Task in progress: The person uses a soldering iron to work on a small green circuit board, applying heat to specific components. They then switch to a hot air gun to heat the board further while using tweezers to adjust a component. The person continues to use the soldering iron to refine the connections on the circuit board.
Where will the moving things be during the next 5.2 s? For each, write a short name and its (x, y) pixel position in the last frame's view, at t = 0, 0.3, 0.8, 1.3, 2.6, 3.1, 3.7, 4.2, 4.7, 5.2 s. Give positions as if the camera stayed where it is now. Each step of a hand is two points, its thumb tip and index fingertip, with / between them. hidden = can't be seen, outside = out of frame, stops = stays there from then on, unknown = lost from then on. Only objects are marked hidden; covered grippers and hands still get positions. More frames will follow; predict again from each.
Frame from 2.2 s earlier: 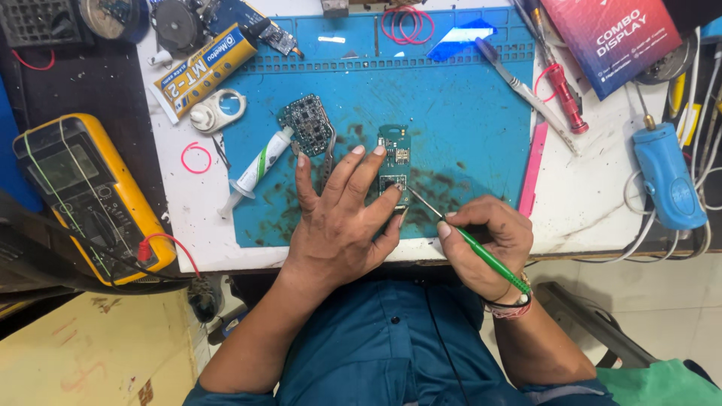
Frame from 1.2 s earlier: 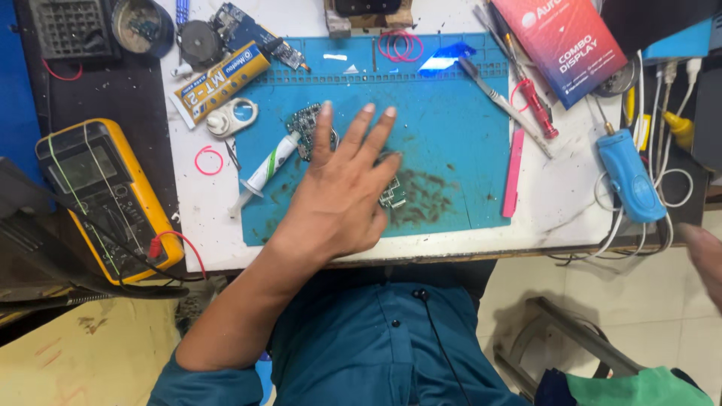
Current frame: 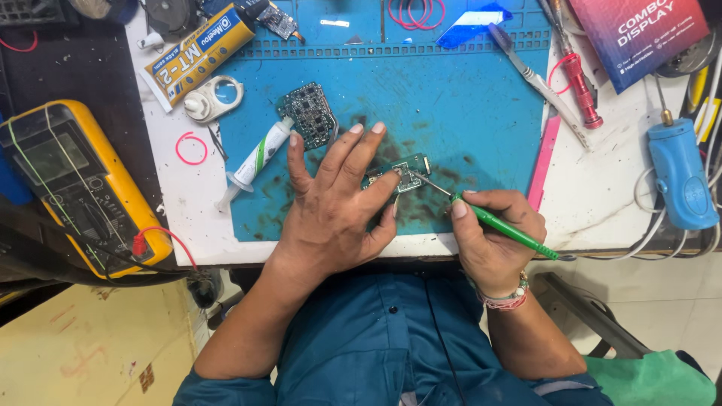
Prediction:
green-handled soldering iron: (485, 217) (480, 215) (480, 215) (478, 217) (458, 235) (460, 235) (460, 234) (459, 235) (471, 231) (467, 226)
left hand: (394, 206)/(393, 176) (395, 205)/(395, 176) (395, 205)/(395, 175) (395, 206)/(394, 175) (394, 204)/(392, 175) (393, 203)/(392, 176) (394, 203)/(393, 176) (393, 203)/(392, 176) (391, 205)/(383, 168) (397, 231)/(386, 186)
right hand: (462, 200)/(471, 194) (459, 201)/(468, 195) (457, 201)/(467, 195) (455, 201)/(466, 197) (439, 218)/(450, 212) (439, 218)/(452, 213) (440, 217)/(451, 213) (440, 217)/(450, 211) (453, 215)/(465, 208) (451, 216)/(466, 208)

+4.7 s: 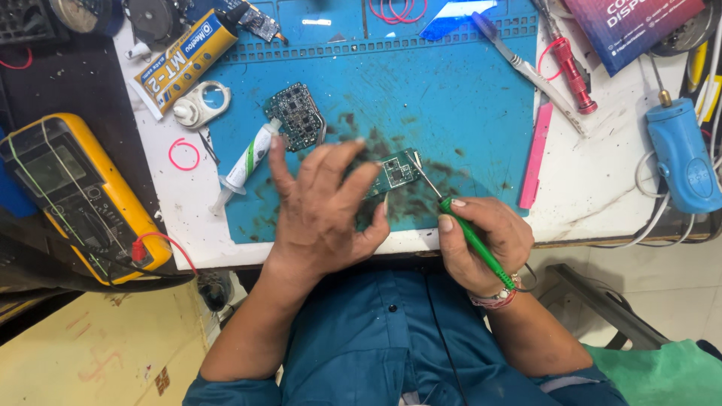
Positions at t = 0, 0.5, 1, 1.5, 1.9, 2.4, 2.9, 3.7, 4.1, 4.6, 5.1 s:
small green circuit board: (382, 177) (382, 176) (384, 175) (392, 180) (391, 179) (391, 179) (392, 176) (385, 148) (394, 160) stops
green-handled soldering iron: (465, 228) (460, 223) (452, 230) (441, 234) (440, 234) (440, 233) (459, 232) (450, 234) (445, 239) stops
left hand: (383, 205)/(373, 169) (389, 231)/(375, 186) (402, 222)/(365, 145) (401, 224)/(370, 181) (401, 221)/(370, 182) (401, 221)/(369, 182) (357, 205)/(366, 177) (379, 196)/(369, 169) (366, 206)/(372, 184) stops
right hand: (447, 213)/(457, 205) (445, 214)/(458, 204) (436, 217)/(447, 209) (421, 222)/(431, 214) (421, 222)/(430, 213) (420, 222)/(429, 213) (445, 217)/(453, 211) (432, 218)/(441, 213) (428, 225)/(436, 219) (422, 224)/(431, 218) (421, 223)/(430, 217)

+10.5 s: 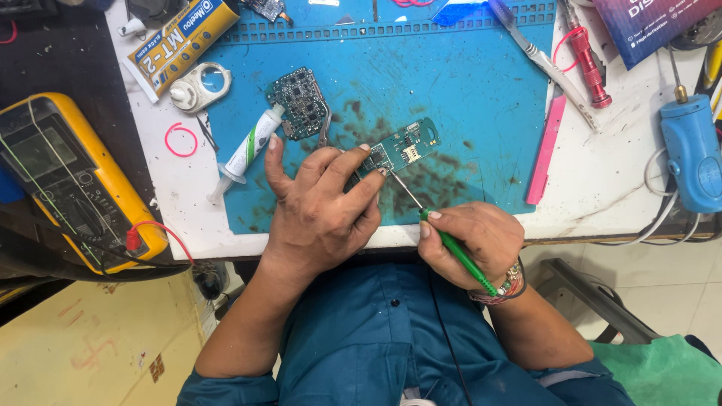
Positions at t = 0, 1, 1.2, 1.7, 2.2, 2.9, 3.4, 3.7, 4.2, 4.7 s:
small green circuit board: (398, 149) (395, 144) (383, 147) stops
green-handled soldering iron: (444, 237) (451, 237) (454, 230) (453, 231) (451, 231) (450, 231) (461, 223) (464, 221) (465, 225) (452, 231)
left hand: (376, 195)/(380, 172) (377, 191)/(376, 167) (385, 204)/(381, 174) (388, 199)/(385, 170) stops
right hand: (425, 219)/(436, 214) (434, 220)/(446, 215) (438, 212)/(450, 209) (433, 212)/(448, 210) (432, 212)/(445, 210) (432, 213)/(446, 211) (440, 208)/(451, 206) (441, 204)/(453, 202) (440, 207)/(454, 207) (433, 213)/(444, 211)

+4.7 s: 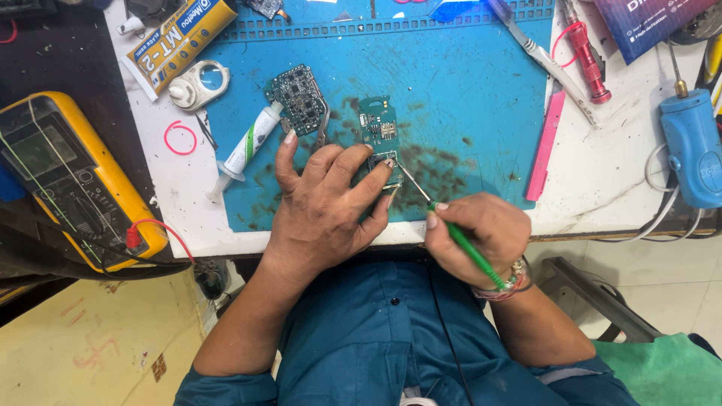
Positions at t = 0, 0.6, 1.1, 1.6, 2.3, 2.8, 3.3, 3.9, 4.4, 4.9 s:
small green circuit board: (381, 142) (381, 142) (380, 142) (381, 142) (372, 159) (377, 174) stops
green-handled soldering iron: (451, 228) (444, 230) (445, 230) (446, 231) (467, 233) (449, 228) (444, 226) (450, 225) stops
left hand: (390, 197)/(387, 166) (389, 197)/(388, 167) (389, 196)/(387, 166) (390, 198)/(388, 167) (368, 187)/(373, 145) (384, 194)/(376, 169) stops
right hand: (432, 210)/(444, 208) (427, 214)/(438, 212) (428, 213)/(440, 212) (429, 214)/(441, 213) (451, 213)/(464, 211) (431, 211)/(444, 207) (424, 211)/(438, 207) (429, 211)/(441, 206) stops

